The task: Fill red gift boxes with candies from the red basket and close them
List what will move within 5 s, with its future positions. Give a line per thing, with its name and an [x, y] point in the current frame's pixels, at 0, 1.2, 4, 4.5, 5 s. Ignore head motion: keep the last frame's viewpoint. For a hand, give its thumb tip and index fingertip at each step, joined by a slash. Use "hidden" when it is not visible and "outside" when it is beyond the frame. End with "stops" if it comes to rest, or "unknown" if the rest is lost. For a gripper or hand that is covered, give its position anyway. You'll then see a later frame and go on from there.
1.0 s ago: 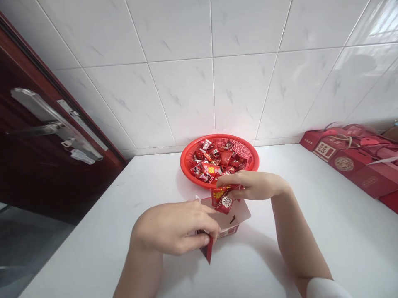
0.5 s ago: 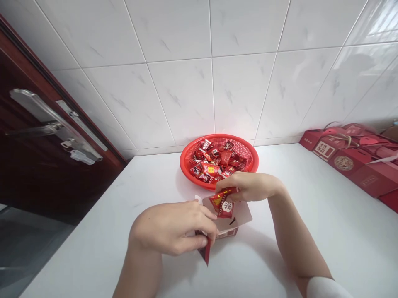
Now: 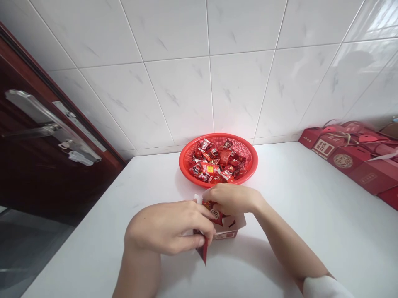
dark red gift box with cream label: [221, 228] [220, 220] [223, 225] [222, 226] [221, 228]
red and gold candy packet: hidden [218, 209] [218, 213] [217, 219] hidden
left hand: [202, 241]/[205, 258] [202, 236]/[204, 250] [213, 231]/[211, 219] [214, 236]/[210, 222] [212, 237]/[209, 217]

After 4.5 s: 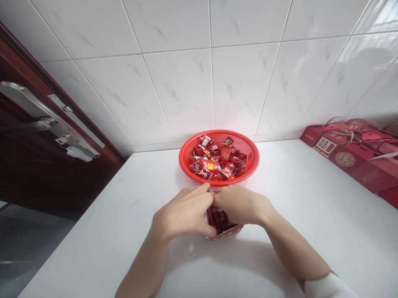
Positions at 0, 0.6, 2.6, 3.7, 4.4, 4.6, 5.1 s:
dark red gift box with cream label: [223, 223] [222, 225] [230, 219] [222, 209] [224, 218] [222, 218] [220, 215]
left hand: [215, 233]/[210, 219] [212, 234]/[210, 214] [217, 233]/[218, 215] [207, 210]/[214, 204] [219, 219]/[219, 200] [218, 215]/[217, 205] [213, 214]/[221, 203]
right hand: [227, 207]/[223, 215] [216, 211]/[214, 212] unknown

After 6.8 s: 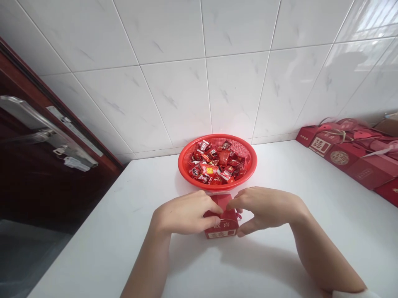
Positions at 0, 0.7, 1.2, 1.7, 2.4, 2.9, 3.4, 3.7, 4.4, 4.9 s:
dark red gift box with cream label: [222, 220] [223, 220] [224, 219] [221, 219] [221, 226] [221, 231] [222, 228] [223, 226] stops
right hand: [239, 235]/[238, 225] [238, 232]/[239, 222] [239, 232]/[238, 222] [235, 229]/[240, 221] [231, 220]/[242, 213] [228, 224]/[231, 210] [236, 217]/[240, 210] [238, 217]/[242, 212] [241, 220]/[238, 215] [239, 226]/[240, 213]

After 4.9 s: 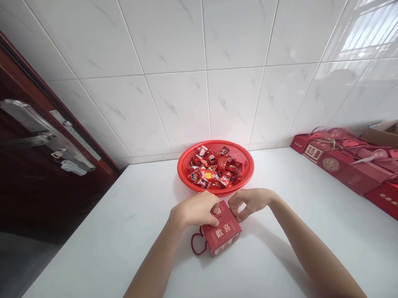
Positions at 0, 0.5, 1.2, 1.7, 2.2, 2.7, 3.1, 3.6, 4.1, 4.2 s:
dark red gift box with cream label: [222, 230] [220, 228] [221, 227] [222, 228] [227, 230] [233, 223] [257, 211] [260, 205] [305, 179] [308, 179]
left hand: [214, 226]/[211, 216] [217, 220]/[205, 212] [218, 219]/[207, 203] [219, 218]/[207, 205] [200, 218]/[200, 201] [198, 197]/[206, 181] [239, 182]/[243, 162] [257, 183]/[258, 165] [210, 216]/[211, 218] [206, 219]/[206, 220]
right hand: [237, 231]/[238, 218] [236, 230]/[238, 221] [237, 216]/[235, 212] [239, 205]/[238, 211] [251, 198]/[252, 206] [253, 190]/[254, 196] [250, 177]/[248, 182] [254, 166]/[261, 173] [304, 153]/[309, 157] [308, 154]/[311, 157]

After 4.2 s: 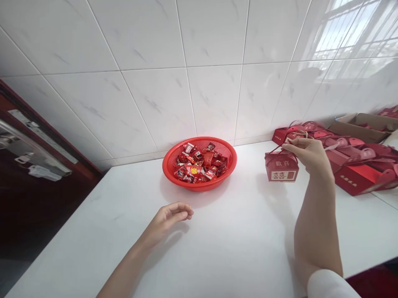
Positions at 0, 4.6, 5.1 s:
dark red gift box with cream label: [282, 167] [299, 165] [299, 165]
right hand: [281, 145]/[284, 148] [229, 174]/[227, 175] [234, 167]/[232, 169]

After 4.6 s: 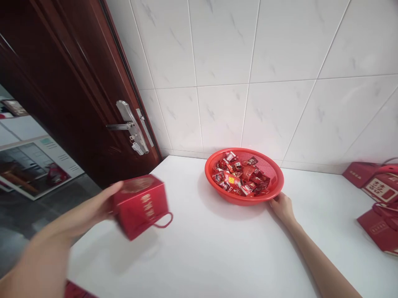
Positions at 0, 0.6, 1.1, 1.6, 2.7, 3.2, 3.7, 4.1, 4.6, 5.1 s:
bright red gift box with rope handles: hidden [239, 235] [242, 223] [261, 233] [257, 229] [249, 231] [244, 228] [238, 229] [236, 232] [227, 235]
right hand: [269, 196]/[266, 196] [277, 190]/[274, 191] [263, 225]/[252, 204] [277, 213]/[269, 221] [259, 214]/[249, 211] [258, 213]/[249, 215] [265, 218]/[259, 210] [248, 235]/[247, 226] [249, 238]/[249, 256] [229, 238]/[224, 236]

